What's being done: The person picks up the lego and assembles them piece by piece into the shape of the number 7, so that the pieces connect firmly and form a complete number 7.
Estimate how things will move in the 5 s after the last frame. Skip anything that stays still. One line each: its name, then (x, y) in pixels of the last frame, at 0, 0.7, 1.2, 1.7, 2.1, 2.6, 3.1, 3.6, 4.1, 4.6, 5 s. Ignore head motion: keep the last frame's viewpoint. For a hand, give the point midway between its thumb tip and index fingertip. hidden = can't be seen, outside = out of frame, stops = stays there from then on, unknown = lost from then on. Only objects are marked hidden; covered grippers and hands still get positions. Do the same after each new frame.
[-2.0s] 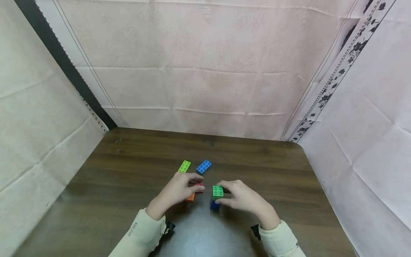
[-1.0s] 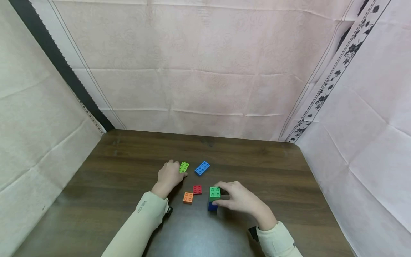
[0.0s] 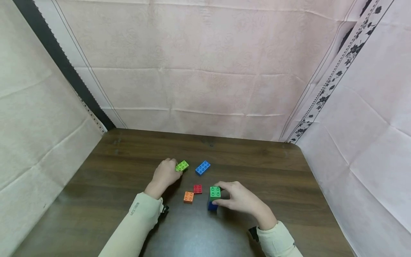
green and dark blue lego stack: (214, 198) (214, 197) (214, 193) stops
lime green long lego brick: (182, 166) (183, 166) (185, 165) (192, 167) (196, 168) (202, 172) (206, 178) (208, 181) stops
left hand: (177, 169) (180, 167) (183, 167) (190, 169) (195, 170) (201, 174) (206, 180) (208, 183) (211, 184) stops
right hand: (211, 196) (211, 195) (211, 191) stops

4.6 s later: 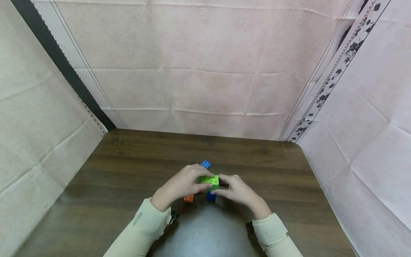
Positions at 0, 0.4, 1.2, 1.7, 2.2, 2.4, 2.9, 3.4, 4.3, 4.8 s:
left hand: (211, 183) (211, 183) (212, 183) (212, 183) (212, 183) (211, 183) (212, 183) (212, 184) (198, 167) (195, 184)

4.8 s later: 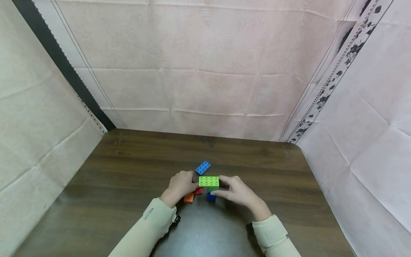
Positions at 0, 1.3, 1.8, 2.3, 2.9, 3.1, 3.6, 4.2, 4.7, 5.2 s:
red square lego brick: (198, 191) (193, 176) (194, 178) stops
right hand: (211, 190) (211, 189) (210, 189) (210, 189) (210, 189) (210, 189) (211, 188) (210, 166) (205, 166) (208, 168)

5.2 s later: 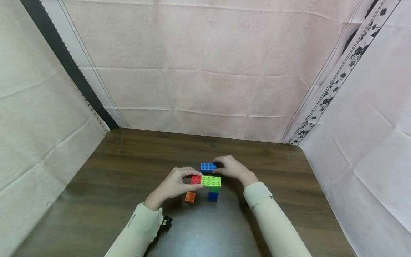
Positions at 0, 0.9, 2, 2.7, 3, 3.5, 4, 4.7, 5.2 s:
light blue long lego brick: (208, 167) (211, 162) (204, 176) stops
left hand: (201, 183) (201, 182) (201, 182) (201, 183) (201, 183) (200, 182) (200, 179) (199, 172) (202, 174)
right hand: (210, 168) (214, 165) (208, 179) stops

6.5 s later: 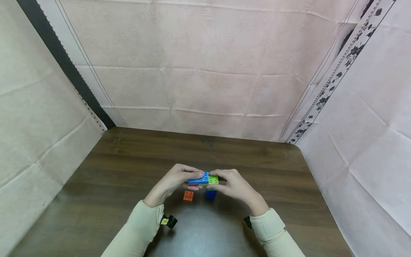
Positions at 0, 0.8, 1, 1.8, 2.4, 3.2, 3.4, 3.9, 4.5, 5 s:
orange square lego brick: (188, 196) (188, 196) (188, 196) (188, 196) (188, 196) (188, 196) (188, 196) (187, 198) (191, 203) (197, 202)

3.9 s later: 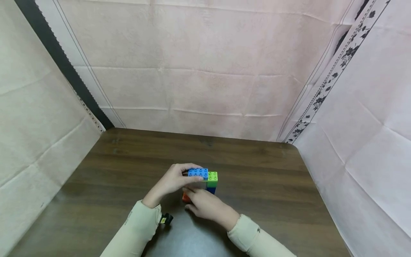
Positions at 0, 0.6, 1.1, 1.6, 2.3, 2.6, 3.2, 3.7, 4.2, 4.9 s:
orange square lego brick: (186, 198) (191, 203) (196, 202) (204, 193) (215, 173) stops
left hand: (201, 174) (201, 174) (201, 174) (201, 174) (201, 175) (201, 174) (201, 174) (201, 174) (195, 173) (190, 173)
right hand: (183, 199) (188, 205) (192, 202) (201, 195) (211, 175) (210, 175) (209, 175) (210, 175) (211, 175) (214, 176)

